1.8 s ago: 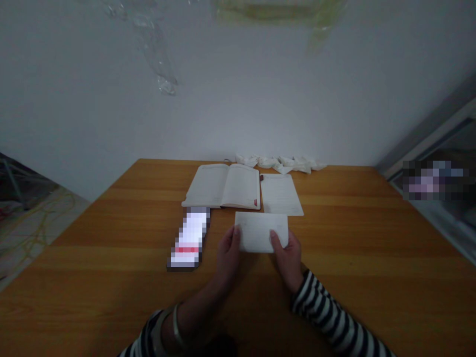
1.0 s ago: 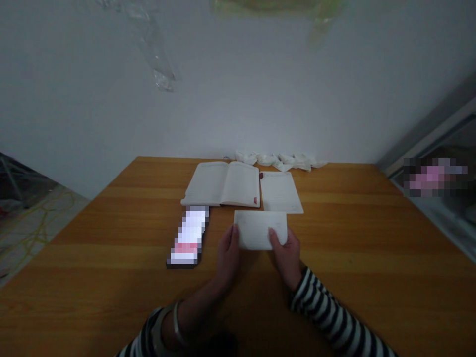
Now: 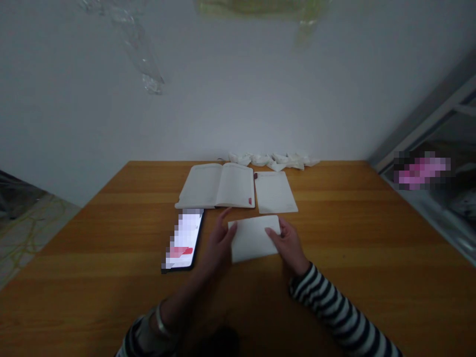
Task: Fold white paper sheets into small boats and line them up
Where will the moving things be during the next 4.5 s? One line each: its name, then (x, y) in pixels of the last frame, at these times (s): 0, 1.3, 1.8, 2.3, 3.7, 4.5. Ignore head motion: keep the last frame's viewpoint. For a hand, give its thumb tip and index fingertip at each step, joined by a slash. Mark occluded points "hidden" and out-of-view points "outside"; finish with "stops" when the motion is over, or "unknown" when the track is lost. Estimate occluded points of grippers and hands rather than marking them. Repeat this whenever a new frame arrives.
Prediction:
folded white paper sheet: (254, 238) (242, 240) (249, 249) (248, 246) (250, 225) (255, 224)
left hand: (238, 224)/(237, 215) (232, 225)/(229, 228) (241, 229)/(239, 239) (238, 227)/(238, 237) (235, 222)/(233, 220) (243, 233)/(245, 243)
right hand: (267, 229)/(265, 222) (255, 234)/(254, 240) (271, 220)/(273, 236) (266, 228)/(258, 221) (264, 238)/(254, 228) (270, 238)/(261, 222)

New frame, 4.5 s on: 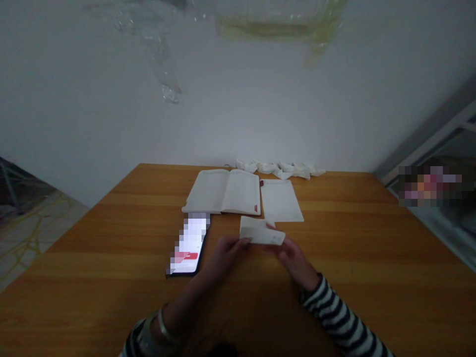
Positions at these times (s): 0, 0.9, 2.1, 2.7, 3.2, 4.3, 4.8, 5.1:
folded white paper sheet: (261, 232) (256, 243) (263, 244) (262, 246) (260, 245) (263, 264) (261, 263) (259, 259)
left hand: (249, 240)/(250, 251) (249, 237)/(252, 243) (250, 241)/(246, 224) (248, 237)/(254, 245) (246, 236)/(249, 248) (251, 240)/(245, 247) (252, 244)/(243, 240) (252, 247)/(245, 244)
right hand: (277, 248)/(268, 231) (264, 246)/(260, 243) (271, 242)/(269, 248) (270, 244)/(270, 250) (271, 240)/(279, 232) (264, 248)/(263, 264) (263, 250)/(258, 264) (266, 250)/(257, 262)

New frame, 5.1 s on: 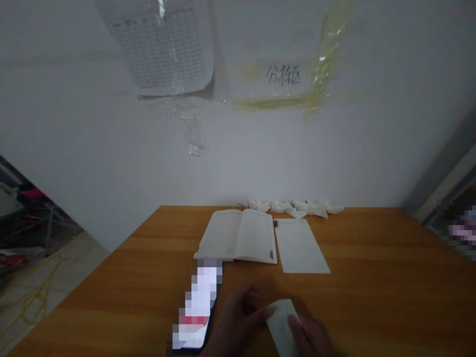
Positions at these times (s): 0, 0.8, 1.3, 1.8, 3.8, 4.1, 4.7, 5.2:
folded white paper sheet: (283, 329) (285, 338) (290, 328) (284, 335) (287, 313) (290, 313) (284, 320) (287, 318)
left hand: (274, 311)/(265, 305) (270, 315)/(262, 299) (252, 283)/(255, 275) (270, 300)/(275, 331) (289, 324)/outside (291, 334)/outside (289, 328)/(287, 356) (273, 307)/(270, 327)
right hand: (291, 316)/(282, 334) (289, 319)/(285, 344) (295, 308)/(287, 332) (291, 315)/(279, 331) (295, 306)/(288, 312) (297, 305)/(291, 311) (292, 313)/(280, 309) (292, 310)/(281, 314)

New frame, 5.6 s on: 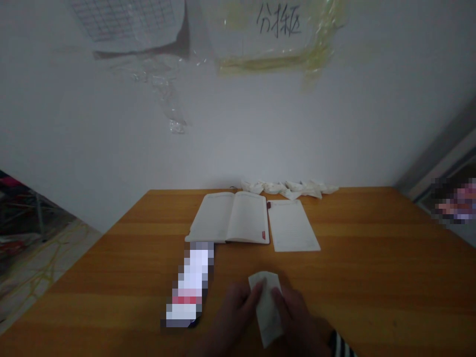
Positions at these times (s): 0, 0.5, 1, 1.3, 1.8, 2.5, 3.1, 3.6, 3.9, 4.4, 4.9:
folded white paper sheet: (268, 306) (271, 302) (271, 304) (266, 298) (262, 306) (263, 310) (263, 309) (266, 320) (268, 315) (251, 277) (259, 294)
left hand: (262, 282)/(256, 309) (259, 280)/(263, 287) (264, 286)/(265, 279) (255, 276)/(251, 262) (256, 277)/(253, 263) (254, 279)/(258, 271) (253, 278)/(259, 271) (257, 290)/(265, 281) (263, 292)/(263, 292) (268, 311)/(276, 307) (259, 282)/(253, 289)
right hand: (275, 290)/(263, 296) (274, 292)/(265, 291) (285, 278)/(273, 271) (283, 275)/(269, 264) (279, 288)/(276, 296) (278, 293)/(271, 286) (279, 293)/(268, 272) (274, 305)/(267, 295) (273, 293)/(270, 301) (271, 299)/(267, 281) (272, 300)/(274, 301)

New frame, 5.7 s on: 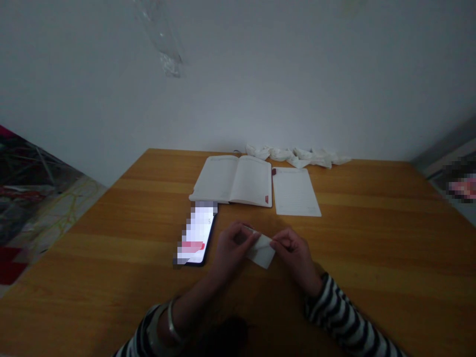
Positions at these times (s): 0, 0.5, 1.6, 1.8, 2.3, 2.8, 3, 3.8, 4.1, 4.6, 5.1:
folded white paper sheet: (261, 250) (263, 250) (263, 259) (266, 257) (265, 259) (264, 262) (263, 271) (260, 246) (253, 234) (259, 232) (265, 243)
left hand: (257, 234)/(253, 242) (259, 237)/(255, 238) (258, 243)/(263, 246) (259, 242)/(263, 248) (259, 243)/(263, 247) (258, 245)/(261, 249) (263, 250)/(261, 257) (252, 230)/(250, 239) (246, 222)/(243, 230) (249, 226)/(246, 234) (257, 240)/(257, 228)
right hand: (271, 242)/(274, 243) (271, 240)/(270, 236) (270, 242)/(267, 241) (268, 242)/(266, 247) (271, 239)/(267, 254) (272, 241)/(271, 258) (269, 243)/(275, 261) (260, 258)/(261, 261) (260, 254)/(259, 255) (264, 247)/(261, 249) (271, 240)/(264, 236)

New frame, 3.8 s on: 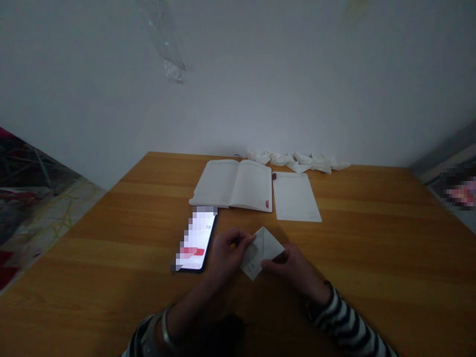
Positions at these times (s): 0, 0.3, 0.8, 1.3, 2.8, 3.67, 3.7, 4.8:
folded white paper sheet: (261, 252) (254, 239) (260, 237) (266, 249) (267, 240) (267, 243) (266, 242) (261, 236)
left hand: (253, 236)/(250, 245) (246, 228)/(243, 236) (250, 231)/(246, 240) (258, 246)/(257, 233) (251, 244)/(259, 235) (252, 244)/(257, 239) (252, 243)/(256, 237) (245, 234)/(246, 235)
right hand: (261, 264)/(262, 268) (260, 260)/(259, 261) (264, 253)/(261, 255) (272, 246)/(265, 242) (271, 251)/(270, 239) (264, 253)/(263, 239) (264, 252)/(263, 238) (256, 236)/(255, 235)

